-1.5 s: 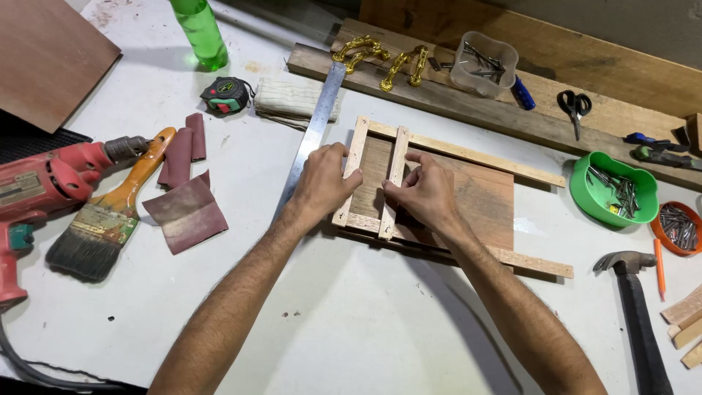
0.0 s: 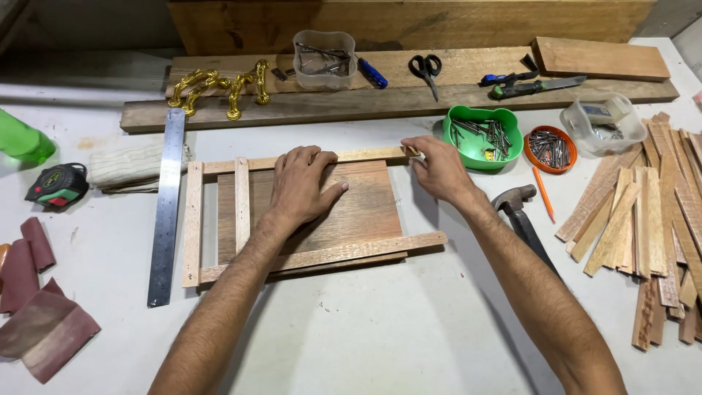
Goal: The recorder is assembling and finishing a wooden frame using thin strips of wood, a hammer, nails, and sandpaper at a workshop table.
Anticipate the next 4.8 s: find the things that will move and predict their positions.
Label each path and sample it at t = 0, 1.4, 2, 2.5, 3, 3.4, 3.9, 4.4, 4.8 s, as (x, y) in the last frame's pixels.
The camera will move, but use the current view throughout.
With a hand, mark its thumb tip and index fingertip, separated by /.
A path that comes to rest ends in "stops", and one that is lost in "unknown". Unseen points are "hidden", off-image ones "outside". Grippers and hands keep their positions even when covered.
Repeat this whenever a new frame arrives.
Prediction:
steel ruler: (167, 204) (167, 204) (152, 196) (151, 179) (297, 213) (307, 204) stops
left hand: (345, 188)/(332, 160) (178, 221)/(138, 185) (153, 214)/(141, 221) (124, 214)/(115, 220) (219, 234)/(202, 229) (195, 216)/(172, 194) (201, 221)/(179, 194) (201, 223)/(180, 196) (202, 225)/(181, 199)
right hand: (413, 160)/(403, 142) (247, 230)/(241, 205) (171, 217)/(166, 195) (163, 214)/(145, 190) (255, 253)/(232, 222) (271, 224)/(274, 198) (277, 216)/(278, 194) stops

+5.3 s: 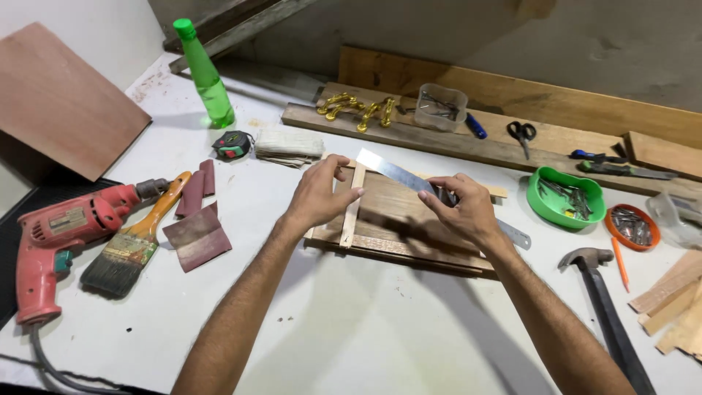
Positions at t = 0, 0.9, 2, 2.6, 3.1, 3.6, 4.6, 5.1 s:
steel ruler: (442, 199) (631, 270) (414, 159) (396, 166) (387, 157) stops
left hand: (361, 191)/(346, 161) (616, 246)/(613, 256) (353, 147)/(351, 127) (348, 149)/(345, 136) (360, 135)/(356, 129) (427, 191)/(422, 188) outside outside
right hand: (423, 195)/(430, 183) (653, 283)/(677, 263) (405, 154)/(395, 136) (396, 155)/(390, 144) (417, 161)/(413, 129) (481, 237)/(480, 198) outside outside

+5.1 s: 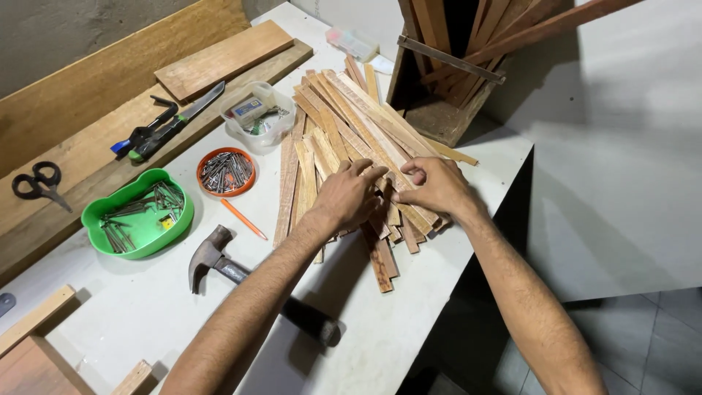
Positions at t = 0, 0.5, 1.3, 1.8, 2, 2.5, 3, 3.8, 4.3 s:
long thin wood strip: (378, 137) (378, 135) (253, 124) outside outside outside outside (82, 297) (127, 317)
left hand: (375, 202)/(384, 168) (377, 201)/(386, 166) (300, 220)/(297, 175) (46, 321)/(15, 296) outside outside outside (61, 303)/(38, 284) (116, 326)/(105, 315)
right hand: (398, 201)/(406, 171) (410, 186)/(411, 183) (333, 201)/(326, 194) (117, 298)/(124, 308) outside/(31, 388) outside outside (141, 327)/(131, 309) (143, 340)/(143, 317)

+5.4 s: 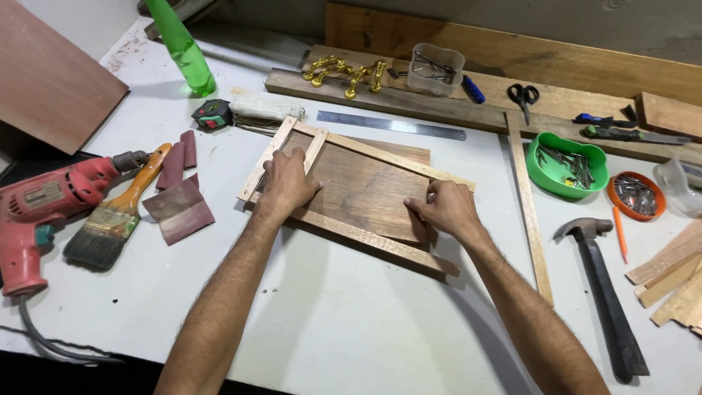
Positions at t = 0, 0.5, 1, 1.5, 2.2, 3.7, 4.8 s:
wooden strip frame: (356, 195) (349, 203) (337, 192) (322, 182) (326, 191) stops
brown rectangular wooden board: (360, 195) (347, 201) (338, 194) (322, 187) (325, 193) stops
long thin wood strip: (529, 206) (529, 206) (529, 206) (529, 206) (529, 206) (501, 221) (492, 234)
left hand: (325, 187)/(301, 159) (302, 192)/(281, 178) (295, 176)/(271, 164) (280, 177)/(258, 175) (407, 167)/(387, 142) (480, 235)/(496, 205) (475, 236)/(488, 204)
right hand: (409, 203)/(426, 202) (408, 211)/(423, 204) (393, 205)/(411, 201) (381, 202)/(400, 201) (446, 197)/(465, 189) (490, 237)/(512, 211) (491, 243)/(502, 213)

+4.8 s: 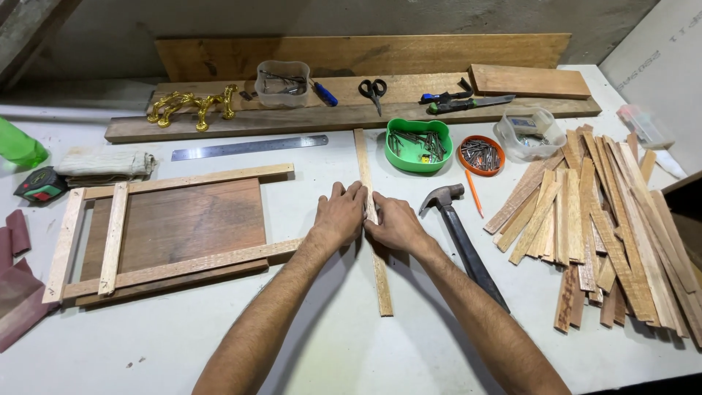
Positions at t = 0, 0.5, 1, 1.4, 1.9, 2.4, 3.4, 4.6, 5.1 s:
long thin wood strip: (371, 215) (372, 214) (373, 199) stops
creased maroon sandpaper sheet: (20, 302) (20, 302) (20, 302) (20, 302) (50, 278) (14, 236) (306, 154) (379, 178) (379, 209)
left hand: (357, 222)/(361, 189) (357, 221)/(361, 186) (273, 182)/(280, 161) (43, 235)/(46, 212) (13, 273)/outside outside (253, 121)/(278, 141) (368, 174)/(367, 171) (382, 231)/(382, 219)
right hand: (371, 224)/(375, 193) (370, 221)/(376, 191) (304, 191)/(317, 158) (110, 252)/(106, 219) (36, 256)/(25, 231) (4, 224)/(12, 216) (337, 141)/(329, 135) (398, 177)/(390, 166) (401, 214)/(395, 211)

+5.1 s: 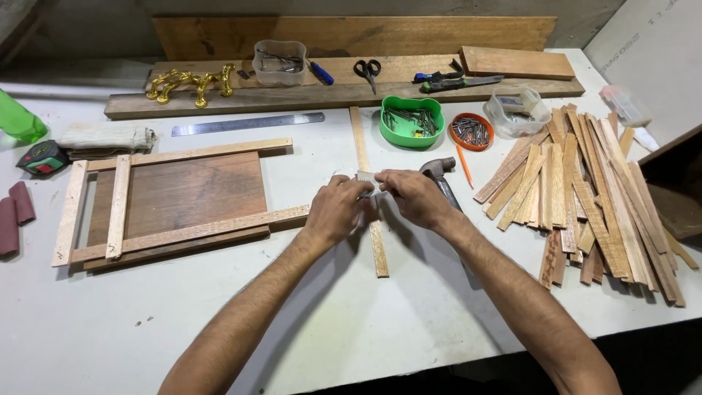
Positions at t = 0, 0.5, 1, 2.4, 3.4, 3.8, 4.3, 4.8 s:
creased maroon sandpaper sheet: (369, 183) (364, 177) (357, 150) (356, 141) (361, 178) (356, 147) (359, 162) (367, 194)
left hand: (371, 203)/(371, 191) (353, 195)/(353, 191) (348, 161)/(349, 163) (347, 156)/(347, 158) (352, 200)/(355, 186) (352, 165)/(352, 162) (353, 181)/(354, 166) (348, 225)/(361, 201)
right hand: (389, 186)/(383, 183) (383, 194)/(367, 182) (372, 164)/(361, 151) (381, 161)/(360, 145) (384, 199)/(367, 183) (378, 170)/(359, 150) (376, 179)/(363, 163) (390, 220)/(373, 198)

